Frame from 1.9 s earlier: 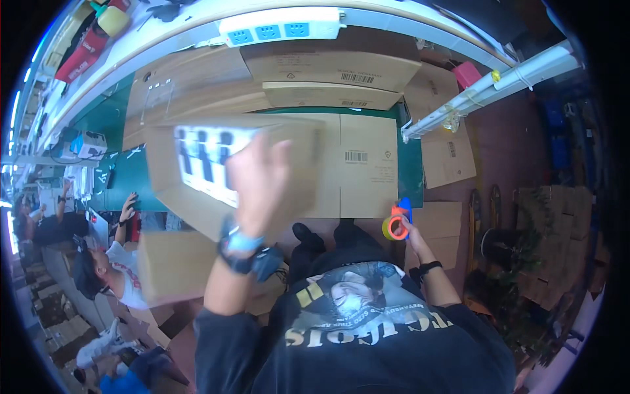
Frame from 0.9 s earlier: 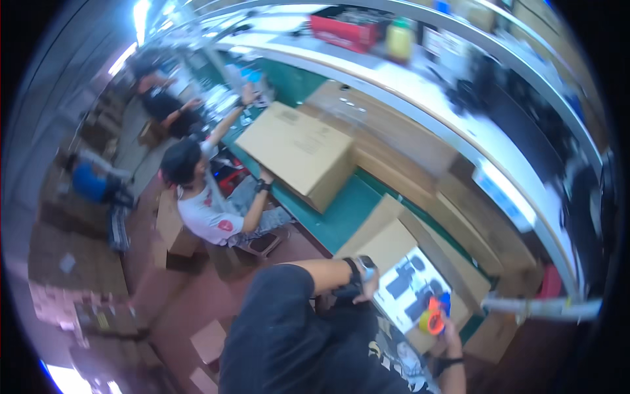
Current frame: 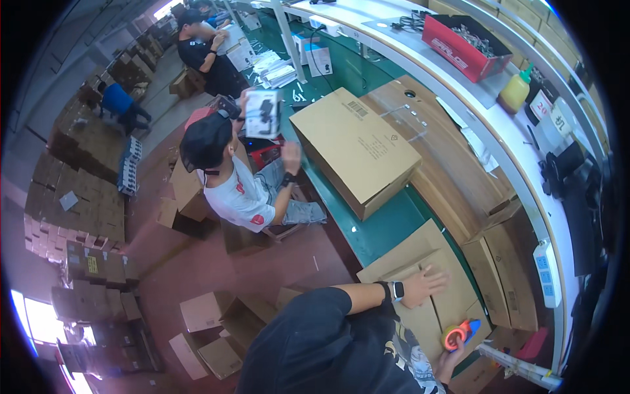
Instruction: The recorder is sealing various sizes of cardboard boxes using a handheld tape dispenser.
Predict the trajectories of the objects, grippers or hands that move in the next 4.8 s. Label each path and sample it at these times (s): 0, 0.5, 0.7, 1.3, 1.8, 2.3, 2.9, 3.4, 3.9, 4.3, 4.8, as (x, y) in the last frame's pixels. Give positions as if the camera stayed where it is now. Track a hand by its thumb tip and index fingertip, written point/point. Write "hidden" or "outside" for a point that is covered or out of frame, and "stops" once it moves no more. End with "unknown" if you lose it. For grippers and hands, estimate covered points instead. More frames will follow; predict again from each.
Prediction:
orange and blue tape dispenser: (460, 335) (457, 323) (452, 317) (437, 318) (437, 317) (438, 315) (434, 306) (428, 299) (450, 375) (444, 376) (457, 372)
cardboard carton of boxed products: (433, 300) (432, 304) (434, 308) (435, 312) (435, 312) (435, 312) (435, 312) (437, 321) (452, 338) (456, 346) (454, 344)
left hand: (422, 307)/(443, 284) (426, 290)/(436, 276) (431, 285)/(439, 267) (436, 303)/(436, 305) (435, 296)/(435, 304) (430, 285)/(425, 288) (393, 253)/(394, 242) (397, 282)/(428, 264) (427, 342)/(451, 331) (428, 351)/(438, 356) (427, 356)/(436, 363)
right hand: (461, 336)/(462, 329) (442, 325)/(460, 321) (442, 322)/(459, 317) (434, 327)/(444, 321) (434, 325)/(445, 319) (436, 328)/(445, 321) (433, 316)/(444, 310) (423, 317)/(437, 297) (446, 381)/(456, 371) (441, 365)/(443, 363) (458, 371)/(463, 366)

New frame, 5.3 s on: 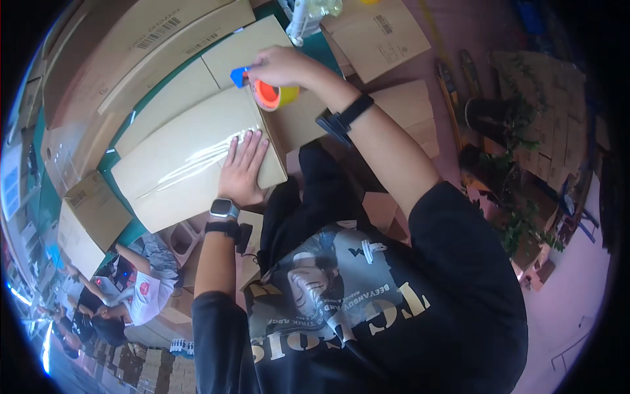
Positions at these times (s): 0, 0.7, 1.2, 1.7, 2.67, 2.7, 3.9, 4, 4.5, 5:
orange and blue tape dispenser: (263, 88) (291, 181) (328, 156) (250, 64) (281, 243) (282, 239) (332, 176) (331, 180) (314, 177) (332, 215)
cardboard carton of boxed products: (200, 163) (203, 172) (192, 163) (203, 163) (198, 198) (201, 201) (227, 198) (228, 199) (226, 203) (220, 194)
left hand: (263, 180)/(264, 136) (283, 170)/(281, 150) (275, 165)/(278, 150) (168, 204)/(180, 195) (174, 149)/(163, 163) (183, 146)/(162, 159) (234, 148)/(200, 135) (250, 153)/(223, 131) (288, 180)/(303, 155) (299, 166)/(300, 151)
right hand: (247, 75)/(254, 68) (291, 195)/(294, 181) (332, 145)/(324, 143) (260, 59)/(247, 58) (294, 214)/(273, 200) (295, 222)/(275, 203) (326, 176)/(321, 153) (331, 187)/(330, 164) (322, 192)/(320, 180) (336, 219)/(338, 212)

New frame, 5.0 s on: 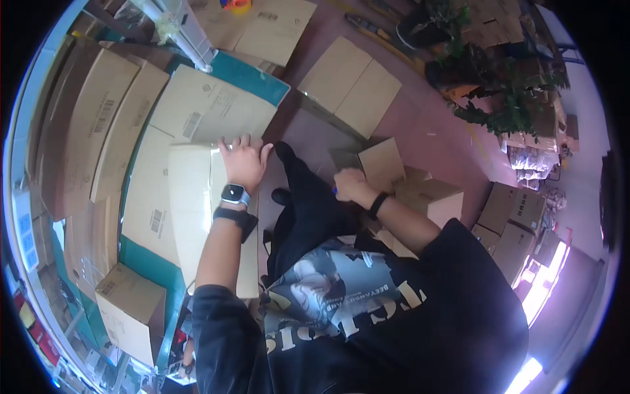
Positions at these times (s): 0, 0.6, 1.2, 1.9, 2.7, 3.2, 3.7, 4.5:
orange and blue tape dispenser: (336, 189) (335, 138) (216, 156) (227, 168) (314, 90) (428, 99) (396, 96) (338, 130)
cardboard carton of boxed products: (212, 212) (230, 212) (218, 216) (228, 221) (276, 146) (392, 69) (360, 75) (359, 85)
left hand: (266, 153)/(261, 141) (202, 141)/(195, 138) (212, 262)/(190, 266) (226, 279)/(232, 280) (211, 213)/(209, 220) (360, 54)/(349, 45) (325, 67)/(323, 51) (254, 221)/(249, 222)
right hand: (340, 190)/(339, 184) (332, 138)/(334, 121) (221, 154)/(203, 136) (231, 173)/(216, 155) (315, 92)/(308, 90) (428, 100)/(427, 99) (398, 96)/(396, 97) (336, 131)/(331, 137)

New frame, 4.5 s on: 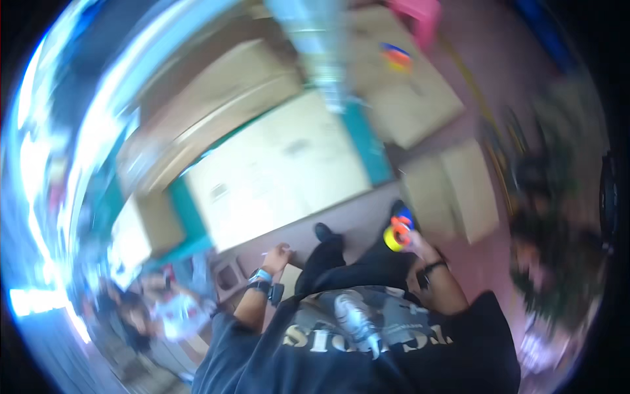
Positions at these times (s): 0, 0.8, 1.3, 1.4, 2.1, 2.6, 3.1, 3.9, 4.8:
orange and blue tape dispenser: (400, 230) (305, 182) (334, 166) (331, 171) (322, 172) (312, 177) (312, 180) (283, 202) (163, 218)
left hand: (286, 252)/(283, 248) (221, 217)/(206, 217) (221, 207)/(207, 212) unknown
right hand: (398, 231)/(391, 231) (308, 183)/(312, 179) (324, 144)/(332, 157) (320, 148)/(332, 161) (310, 150)/(329, 161) (300, 153)/(320, 165) (302, 156)/(322, 169) (279, 202)/(274, 194) (162, 218)/(165, 209)

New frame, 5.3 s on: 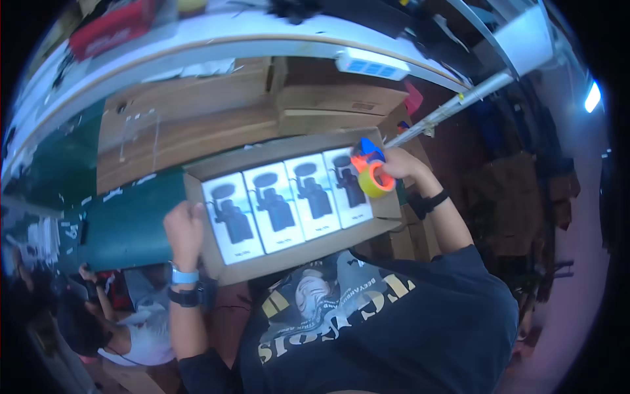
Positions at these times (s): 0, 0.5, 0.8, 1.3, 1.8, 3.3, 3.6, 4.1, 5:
orange and blue tape dispenser: (372, 169) (403, 181) (373, 175) (372, 154) (345, 189) (324, 189) (319, 188) (405, 178) (398, 187)
cardboard carton of boxed products: (290, 205) (350, 183) (345, 182) (348, 177) (340, 186) (333, 184) (340, 182) (357, 178) (352, 180)
left hand: (200, 202)/(190, 214) (316, 219)/(307, 211) (317, 238)/(308, 219) (310, 200)/(294, 176) (306, 193)/(301, 176) (266, 213)/(265, 215) (288, 205)/(274, 179) (351, 203)/(347, 175) (372, 203)/(377, 198)
right hand: (377, 171)/(383, 166) (398, 185)/(389, 178) (380, 181)/(365, 175) (376, 152)/(370, 152) (351, 194)/(348, 178) (332, 194)/(330, 178) (328, 198)/(322, 178) (407, 188)/(400, 177) (403, 192)/(401, 188)

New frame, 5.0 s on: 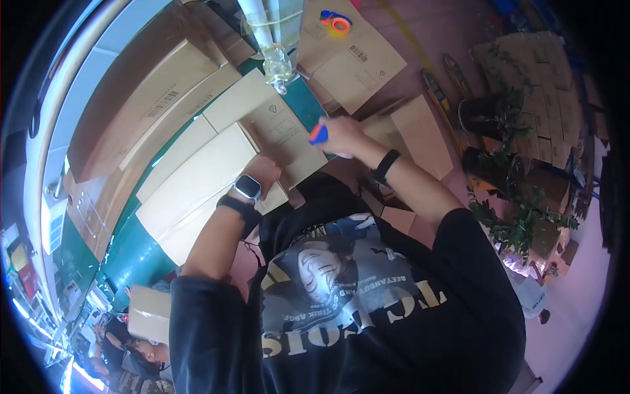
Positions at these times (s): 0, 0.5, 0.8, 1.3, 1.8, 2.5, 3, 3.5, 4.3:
orange and blue tape dispenser: (319, 134) (261, 118) (276, 146) (299, 196) (335, 229) (216, 118) (287, 225) (313, 157) (357, 202)
cardboard carton of boxed products: (210, 192) (214, 188) (214, 191) (220, 196) (214, 192) (224, 192) (218, 204) (254, 194) (260, 200)
left hand: (265, 189)/(278, 172) (275, 206)/(278, 174) (277, 201)/(275, 172) (292, 189)/(292, 170) (289, 175)/(281, 167) (243, 238)/(238, 229) (191, 198)/(195, 200) (277, 174)/(244, 152) (273, 175)/(246, 152)
right hand: (327, 141)/(328, 133) (243, 118)/(252, 109) (274, 148)/(283, 130) (300, 212)/(303, 197) (336, 232)/(339, 226) (216, 118)/(225, 111) (282, 222)/(277, 214) (310, 158)/(313, 130) (345, 197)/(346, 175)

